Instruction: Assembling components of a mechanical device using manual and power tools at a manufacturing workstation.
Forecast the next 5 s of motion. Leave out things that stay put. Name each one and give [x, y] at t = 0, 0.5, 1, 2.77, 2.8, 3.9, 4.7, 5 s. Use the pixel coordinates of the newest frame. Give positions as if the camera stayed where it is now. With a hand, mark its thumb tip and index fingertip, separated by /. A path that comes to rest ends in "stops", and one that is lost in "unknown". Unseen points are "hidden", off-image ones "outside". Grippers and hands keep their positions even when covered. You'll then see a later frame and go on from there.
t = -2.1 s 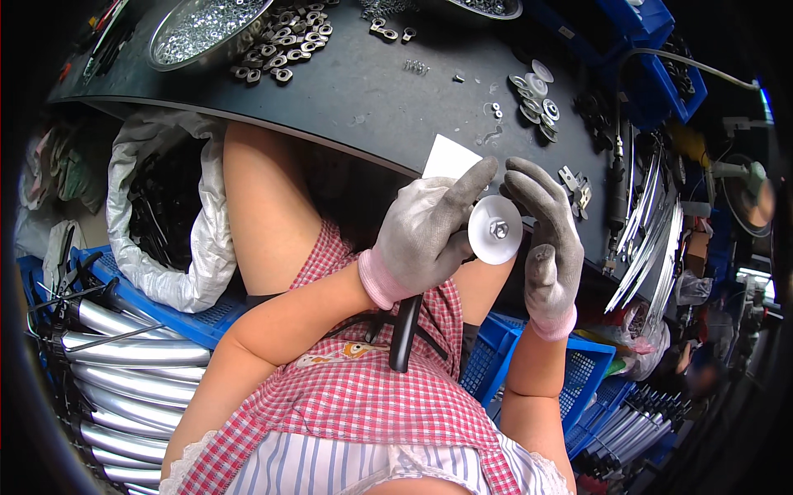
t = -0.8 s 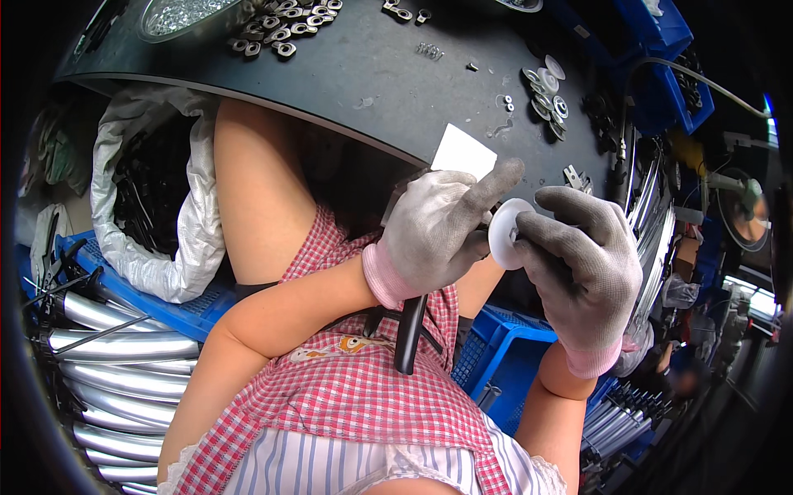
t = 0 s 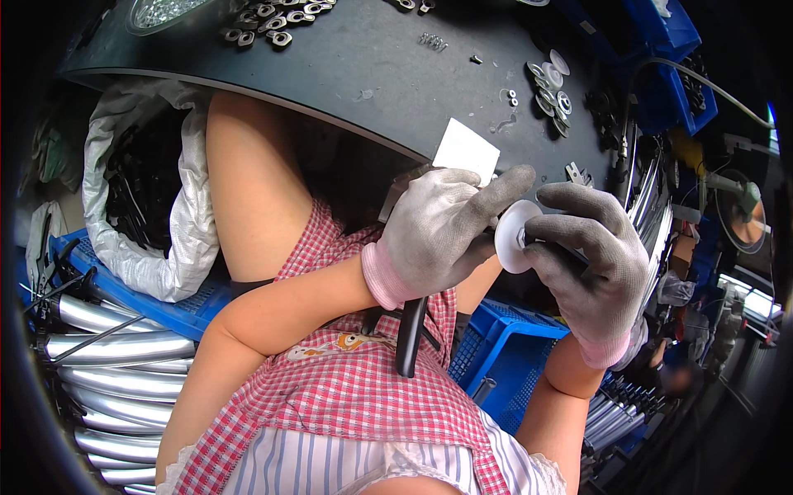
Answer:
metal rod assembly with black handle and white disc: [508, 239] [505, 240] [501, 235] [484, 233] [485, 233] [484, 245] [482, 241] [482, 235]
left hand: [508, 243]/[533, 170] [500, 232]/[522, 187] [497, 229]/[518, 185] [484, 228]/[519, 159] [481, 231]/[518, 158] [502, 272]/[513, 205] [498, 269]/[510, 202] [499, 262]/[513, 198]
right hand: [523, 247]/[535, 223] [521, 245]/[532, 222] [520, 246]/[531, 218] [507, 250]/[518, 230] [530, 232]/[543, 210] outside outside outside

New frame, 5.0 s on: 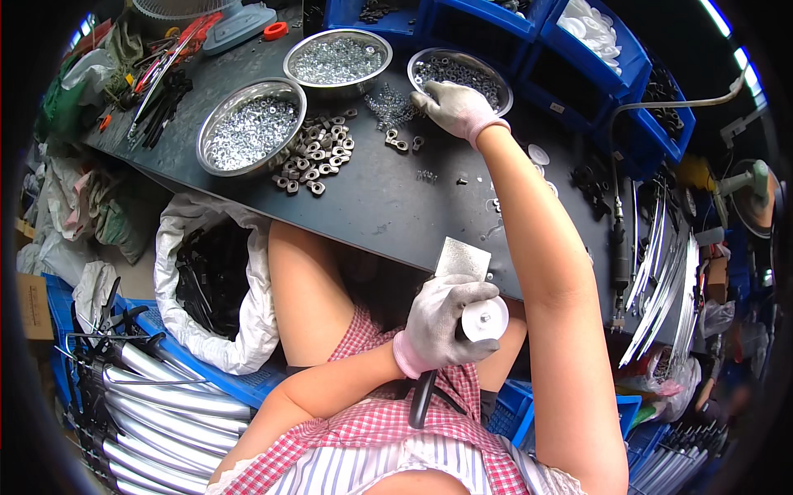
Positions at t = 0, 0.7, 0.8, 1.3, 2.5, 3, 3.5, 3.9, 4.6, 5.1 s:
handful of steel nuts: hidden [460, 64] [473, 72] [460, 222] [472, 224] stops
small steel nut: hidden hidden hidden hidden hidden [511, 230] [501, 307] [492, 314] stops
left hand: [494, 341]/[492, 290] [500, 343]/[497, 291] [500, 343]/[496, 291] [499, 341]/[494, 289] [496, 341]/[490, 288] [500, 345]/[485, 285] [501, 340]/[489, 284] [511, 339]/[491, 285] stops
right hand: [414, 96]/[425, 93] [450, 61]/[456, 62] [457, 69]/[458, 73] [447, 216]/[455, 217] [523, 192]/[493, 195] [496, 225]/[500, 217] [498, 311]/[511, 294] [498, 334]/[497, 312] [496, 324]/[503, 308] [496, 322]/[499, 308]

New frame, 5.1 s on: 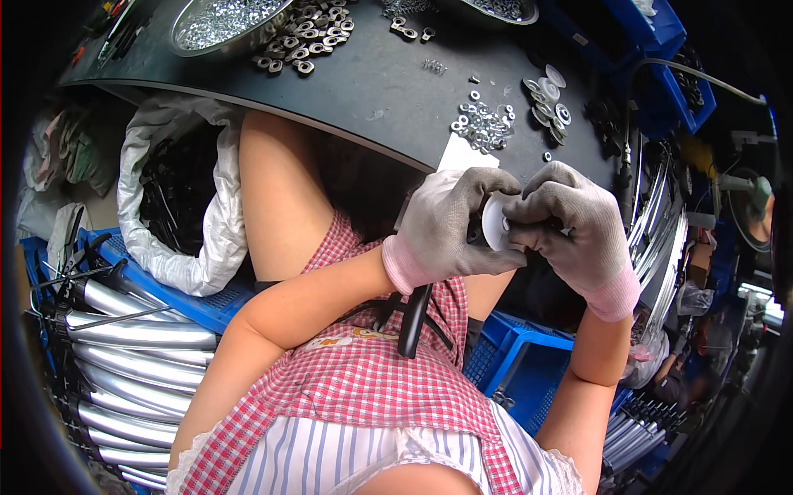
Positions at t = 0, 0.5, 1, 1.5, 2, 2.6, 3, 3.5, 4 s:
left hand: [518, 263]/[511, 188] [511, 252]/[506, 173] [495, 234]/[506, 176] [493, 235]/[493, 182] [486, 230]/[492, 164] [489, 229]/[492, 165] [494, 237]/[501, 165] [499, 258]/[512, 173] [504, 258]/[511, 183]
right hand: [510, 236]/[518, 218] [513, 236]/[523, 220] [514, 231]/[520, 217] [590, 238]/[520, 175] [591, 247]/[532, 176] [496, 234]/[507, 201] [494, 236]/[501, 209] [505, 226]/[507, 206] [501, 234]/[510, 210]

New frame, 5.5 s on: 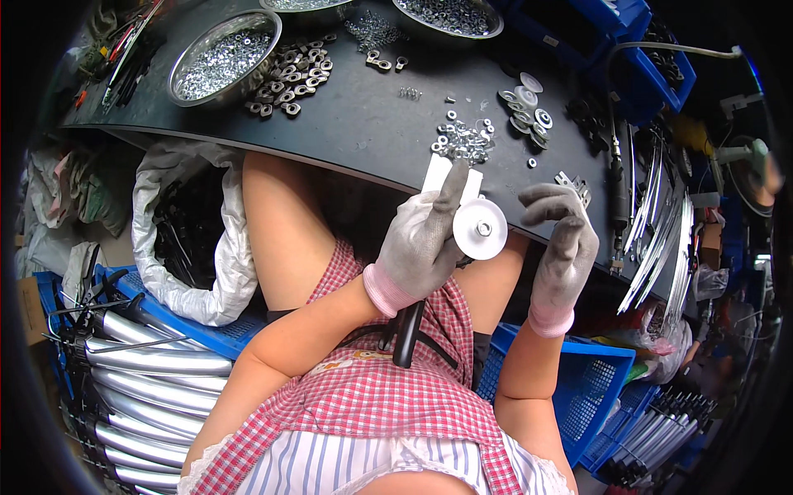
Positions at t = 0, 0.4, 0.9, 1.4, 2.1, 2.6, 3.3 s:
metal rod assembly with black handle and white disc: [471, 234] [472, 237] [470, 236] [474, 237] [479, 243] [527, 332] [629, 305]
small steel nut: [483, 229] [485, 230] [488, 228] [489, 228] [490, 238] [560, 331] hidden
left hand: [461, 231]/[462, 155] [466, 231]/[464, 155] [484, 244]/[476, 162] [502, 269]/[489, 190] [477, 244]/[476, 182] [506, 346]/[527, 308] [463, 321]/[485, 288]
right hand: [569, 233]/[517, 196] [514, 250]/[505, 178] [489, 242]/[494, 217] [492, 243]/[493, 217] [615, 243]/[549, 228] [512, 324]/[474, 313] [585, 315]/[588, 305]

